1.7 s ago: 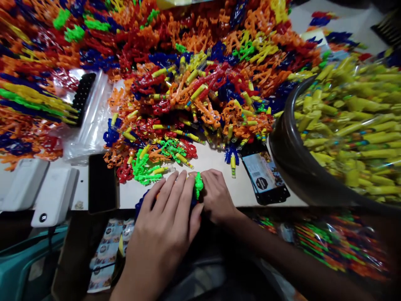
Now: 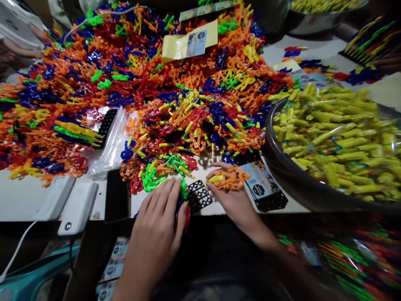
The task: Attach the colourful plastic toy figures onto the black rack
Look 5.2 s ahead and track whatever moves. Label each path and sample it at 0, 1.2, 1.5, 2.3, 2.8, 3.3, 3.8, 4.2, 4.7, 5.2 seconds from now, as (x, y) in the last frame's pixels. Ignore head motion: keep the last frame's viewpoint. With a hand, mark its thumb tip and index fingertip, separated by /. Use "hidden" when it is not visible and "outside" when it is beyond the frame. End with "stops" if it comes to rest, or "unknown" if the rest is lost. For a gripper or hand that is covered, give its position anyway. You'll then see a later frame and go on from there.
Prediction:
black perforated rack: (197, 196) (192, 201) (191, 202) (193, 192) (193, 192) (192, 193) (193, 194) (192, 193) (194, 197) hidden
orange toy figure: (229, 178) (187, 200) (187, 201) (189, 201) (189, 200) (188, 199) (188, 200) (182, 199) stops
green toy figure: (175, 163) (175, 163) (178, 162) (214, 195) (207, 215) (198, 215) (190, 214) (185, 214) hidden hidden
blue toy figure: (227, 157) (227, 157) (227, 157) (227, 157) (227, 157) (227, 157) (227, 157) (213, 172) (213, 185) (203, 193)
left hand: (184, 205)/(184, 180) (174, 202)/(179, 181) (175, 201)/(178, 182) (176, 200)/(180, 181) (176, 200)/(180, 181) (177, 201)/(179, 181) (176, 202)/(179, 181) (169, 203)/(173, 182) (185, 208)/(186, 185) (183, 208)/(186, 186)
right hand: (210, 179)/(210, 172) (194, 180)/(186, 167) (190, 170)/(185, 158) (195, 207)/(197, 203) (207, 216)/(195, 192) (202, 218)/(189, 197) (216, 199)/(200, 180) (218, 191)/(209, 184) (209, 200)/(207, 179) (200, 196)/(187, 184)

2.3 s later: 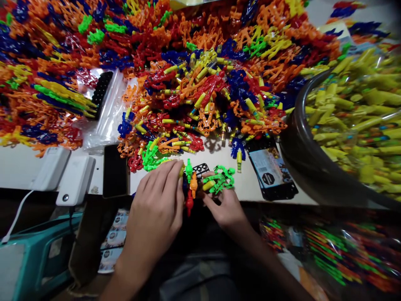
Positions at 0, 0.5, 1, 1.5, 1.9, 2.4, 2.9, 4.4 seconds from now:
green toy figure: (220, 180) (210, 200) (200, 199) (195, 199) (190, 199) hidden hidden (190, 203)
blue toy figure: (238, 150) (238, 150) (238, 150) (238, 150) (220, 156) (219, 169) (207, 176) (192, 178)
red toy figure: hidden hidden hidden hidden hidden (196, 141) (196, 141) (204, 157)
left hand: (180, 182)/(185, 162) (179, 183)/(184, 162) (180, 184)/(184, 162) (179, 184)/(184, 163) (172, 186)/(177, 163) (189, 192)/(192, 168) (186, 192)/(192, 169) (184, 190)/(194, 166)
right hand: (197, 190)/(199, 186) (208, 200)/(199, 175) (204, 201)/(191, 179) (221, 184)/(206, 163) (223, 176)/(214, 168) (213, 185)/(212, 163) (203, 180)/(190, 166) (223, 171)/(204, 158)

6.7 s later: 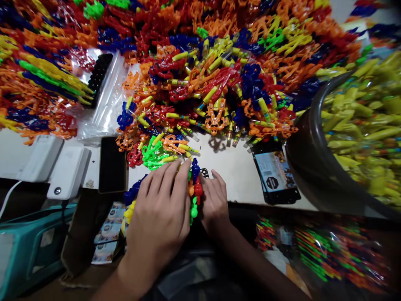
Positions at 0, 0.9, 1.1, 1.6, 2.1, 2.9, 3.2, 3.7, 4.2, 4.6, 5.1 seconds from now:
black perforated rack: (204, 175) (171, 193) (189, 190) (199, 187) (211, 185) (198, 168) (195, 167) (193, 165) (200, 173) (208, 177) (207, 178)
green toy figure: hidden (190, 172) (187, 170) (188, 168) hidden hidden hidden hidden (176, 167) hidden hidden
green toy figure: (194, 210) (195, 208) (193, 208) (194, 213) (195, 217) (188, 197) (187, 197) (185, 200) (186, 205) (190, 202) (195, 211)
red toy figure: (198, 190) (197, 189) (193, 191) (201, 173) (219, 201) (203, 172) (195, 170) (182, 164) (197, 185) (224, 183) (226, 186)
orange toy figure: (174, 145) (174, 145) (174, 145) (174, 145) (174, 145) (210, 182) (206, 189) (194, 188) (197, 197) (202, 193) (207, 204)
blue toy figure: hidden hidden hidden hidden hidden (179, 141) (179, 141) (179, 141) (186, 147) (230, 164) (215, 176)
left hand: (186, 187)/(190, 160) (102, 209)/(91, 168) (175, 193)/(181, 160) (195, 189)/(201, 163) (195, 190)/(201, 163) (184, 178)/(183, 149) (183, 177)/(183, 150) (183, 176)/(183, 149) (193, 201)/(191, 166) (206, 197)/(198, 160) (210, 207)/(204, 167)
right hand: (199, 190)/(198, 168) (207, 181)/(198, 157) (202, 174)/(182, 157) (201, 176)/(184, 162) (199, 154)/(186, 145) (200, 185)/(191, 175) (203, 187)/(196, 164) (203, 188)/(192, 163) (205, 154)/(196, 144) (211, 172)/(209, 157) (211, 178)/(199, 167)

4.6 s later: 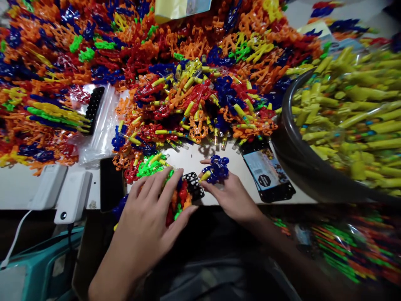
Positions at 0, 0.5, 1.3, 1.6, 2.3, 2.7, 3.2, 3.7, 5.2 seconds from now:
black perforated rack: (193, 186) (192, 186) (194, 199) (195, 204) (197, 200) (200, 198) (200, 190) hidden (201, 191)
green toy figure: (178, 212) (183, 219) (182, 226) (181, 227) (180, 224) stops
red toy figure: (184, 191) (189, 202) hidden hidden hidden hidden hidden hidden hidden
orange toy figure: (187, 201) (193, 211) (189, 216) (187, 217) (189, 215) (191, 213) (193, 213) (191, 215) (193, 216)
blue toy figure: (216, 170) (205, 183) (197, 189) (180, 187) (182, 186) (184, 186) (193, 188) (183, 181) hidden
red toy figure: hidden hidden hidden hidden hidden hidden (219, 188) (200, 201) (197, 199)
left hand: (193, 205)/(184, 171) (198, 214)/(189, 176) (201, 215)/(193, 176) (201, 217)/(197, 180) (199, 214)/(197, 180) (196, 212)/(196, 180) (197, 214)/(195, 177) (200, 215)/(195, 178) (195, 212)/(195, 176)
right hand: (202, 179)/(199, 165) (204, 185)/(190, 176) (201, 191)/(187, 178) (194, 158)/(185, 146) (195, 153)/(192, 150) (188, 149)/(181, 140) (204, 193)/(198, 184) (199, 201)/(193, 178) unknown

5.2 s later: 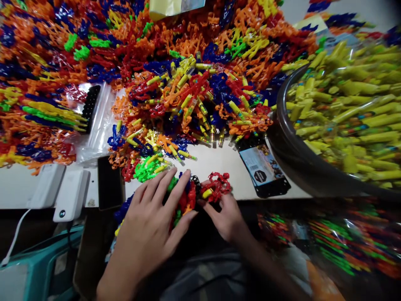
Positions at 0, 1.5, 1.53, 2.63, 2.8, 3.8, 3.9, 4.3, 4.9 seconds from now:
black perforated rack: (195, 187) (178, 204) (178, 202) (183, 198) (184, 198) (185, 200) (186, 200) (188, 199) (183, 200)
orange toy figure: hidden (174, 148) (176, 149) (196, 179) (197, 181) (195, 176) stops
blue toy figure: (179, 148) (179, 148) (179, 148) (179, 148) (179, 148) (203, 155) (217, 157) (218, 185) (199, 192)

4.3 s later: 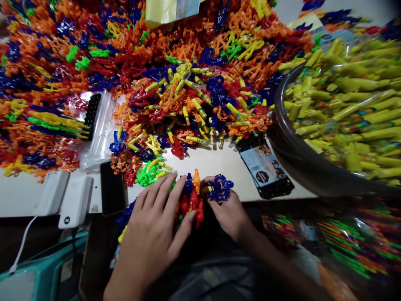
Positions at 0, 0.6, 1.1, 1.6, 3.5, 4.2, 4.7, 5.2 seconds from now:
black perforated rack: (189, 203) (184, 204) (182, 200) (186, 198) (199, 189) (200, 183) (199, 180) (197, 172)
blue toy figure: (219, 188) (208, 196) (200, 192) (201, 191) hidden hidden hidden hidden
left hand: (189, 209)/(187, 178) (191, 208)/(183, 177) (190, 208)/(182, 176) (187, 206)/(182, 175) (166, 172)/(172, 148) (164, 156)/(170, 136) (157, 167)/(166, 144) (161, 160)/(168, 142)
right hand: (209, 191)/(199, 183) (207, 198)/(194, 181) (197, 146)/(190, 133) (216, 179)/(212, 162) unknown

